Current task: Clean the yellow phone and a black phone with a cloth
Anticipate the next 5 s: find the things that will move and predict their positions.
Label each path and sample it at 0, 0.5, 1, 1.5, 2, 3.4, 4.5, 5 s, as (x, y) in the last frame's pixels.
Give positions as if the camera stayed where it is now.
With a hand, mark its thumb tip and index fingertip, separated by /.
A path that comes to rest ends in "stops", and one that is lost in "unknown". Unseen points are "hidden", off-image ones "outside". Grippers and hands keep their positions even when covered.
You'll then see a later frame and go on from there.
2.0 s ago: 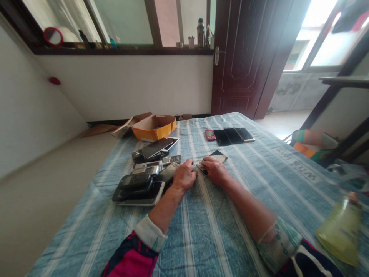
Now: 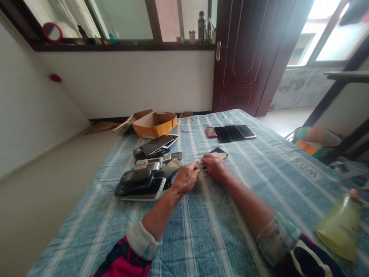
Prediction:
left hand: (198, 170)/(199, 175) (193, 173)/(189, 178) (167, 155)/(156, 167) (129, 142)/(128, 141) (130, 149)/(128, 144) (205, 172)/(201, 156) stops
right hand: (205, 163)/(200, 164) (206, 163)/(200, 165) (205, 164)/(200, 165) (205, 165)/(199, 165) (206, 165)/(200, 166) (210, 165)/(201, 162) (210, 165)/(202, 161) (214, 168)/(204, 163)

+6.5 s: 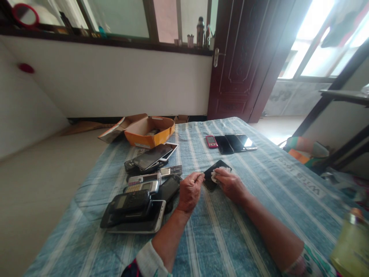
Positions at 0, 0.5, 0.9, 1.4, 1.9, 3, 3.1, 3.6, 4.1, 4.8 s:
white cleaning cloth: (215, 175) (214, 176) (215, 178) (215, 178) (214, 178) (215, 179) (214, 179) (215, 180) (214, 179) (219, 168)
left hand: (203, 175)/(205, 179) (167, 156)/(170, 160) (107, 167)/(100, 163) (108, 169)/(112, 166) (133, 152)/(133, 158) (123, 158)/(117, 167) (116, 163)/(109, 169) (103, 165)/(101, 169) (159, 173)/(161, 165) (214, 192)/(207, 172)
right hand: (219, 178)/(211, 179) (217, 179)/(211, 180) (218, 180)/(211, 179) (218, 180)/(211, 179) (218, 181)/(211, 179) (220, 181)/(211, 179) (220, 181)/(211, 180) (220, 181)/(212, 180) (219, 182)/(211, 179) (223, 174)/(216, 170)

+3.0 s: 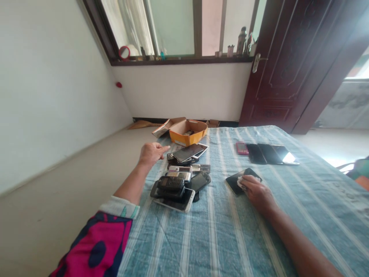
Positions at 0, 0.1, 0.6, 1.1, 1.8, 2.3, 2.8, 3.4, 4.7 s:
white cleaning cloth: (241, 182) (240, 182) (241, 183) (240, 182) (247, 173) (239, 174) (235, 174) (244, 175) (238, 181)
left hand: (169, 147)/(164, 153) (163, 150)/(159, 154) (156, 150)/(154, 152) (193, 163)/(195, 157) (239, 194)/(233, 173) (236, 191)/(231, 169) (233, 189)/(231, 168) (234, 190)/(234, 173) (233, 189)/(233, 172)
right hand: (247, 185)/(237, 181) (247, 186)/(237, 182) (246, 186)/(238, 182) (245, 186)/(237, 181) (251, 180)/(243, 174) (244, 179)/(235, 172) (240, 180)/(232, 173) (249, 176)/(241, 170) (245, 191)/(235, 181)

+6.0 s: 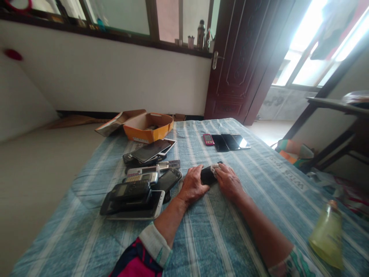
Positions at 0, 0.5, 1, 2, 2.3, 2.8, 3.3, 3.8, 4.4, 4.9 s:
white cleaning cloth: (215, 169) (215, 169) (209, 172) (216, 167) (216, 170) (218, 168) (210, 173) (218, 166) (211, 171) (207, 174)
right hand: (216, 175)/(211, 169) (217, 173)/(212, 169) (213, 174)/(207, 171) (219, 169)/(213, 167) (219, 175)/(214, 171) (220, 172)/(215, 169) (212, 178)/(207, 173) (221, 169)/(215, 166) (213, 175)/(208, 172) (210, 178)/(202, 174)

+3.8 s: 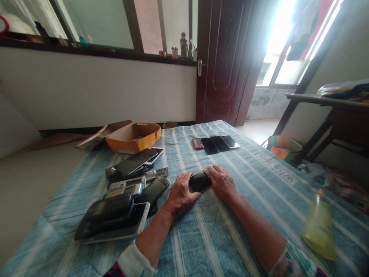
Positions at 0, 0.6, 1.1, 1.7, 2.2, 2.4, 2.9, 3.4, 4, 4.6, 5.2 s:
white cleaning cloth: (208, 171) (201, 176) (197, 180) (205, 181) (204, 182) stops
black smartphone: (201, 181) (209, 178) (208, 175) (204, 162) (204, 153) (205, 152) (204, 152) (203, 153) (199, 157) (186, 159) (182, 158)
small pink phone: (197, 144) (197, 144) (197, 144) (197, 144) (197, 144) (197, 144) (197, 144) (197, 144) (197, 144) (194, 144) (186, 146)
left hand: (196, 193)/(195, 174) (196, 192)/(194, 174) (196, 192)/(197, 172) (198, 185)/(199, 182) (197, 185)/(199, 182) (197, 186)/(199, 182) stops
right hand: (211, 173)/(205, 171) (203, 180)/(199, 178) (200, 184)/(192, 181) (212, 165)/(206, 164) (229, 147)/(229, 144) (229, 146)/(230, 143) (230, 147)/(232, 143) (229, 146)/(231, 144) (212, 154)/(210, 151) (192, 149)/(195, 147) (187, 152)/(188, 147)

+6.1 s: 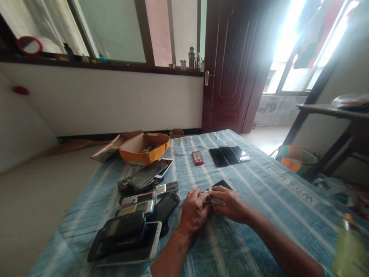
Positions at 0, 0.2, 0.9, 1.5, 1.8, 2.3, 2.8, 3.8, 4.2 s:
white cleaning cloth: (211, 199) (207, 199) (201, 191) (205, 200) (206, 198) (206, 195) (214, 190) (221, 189) (206, 201)
black smartphone: (219, 190) (220, 190) (230, 193) (230, 193) (230, 193) (230, 193) (230, 193) (220, 200) (226, 196)
left hand: (208, 203)/(211, 198) (206, 203)/(209, 195) (201, 196)/(199, 185) (201, 192)/(199, 186) (201, 191)/(199, 186) (200, 189)/(198, 186) (201, 189)/(200, 186) (214, 212)/(203, 187) (209, 214)/(204, 186)
right hand: (215, 208)/(206, 201) (212, 206)/(206, 205) (209, 200)/(200, 194) (212, 208)/(202, 204) (213, 204)/(204, 202) (214, 202)/(205, 199) (222, 196)/(213, 194) (227, 197)/(219, 195) (213, 208)/(204, 205)

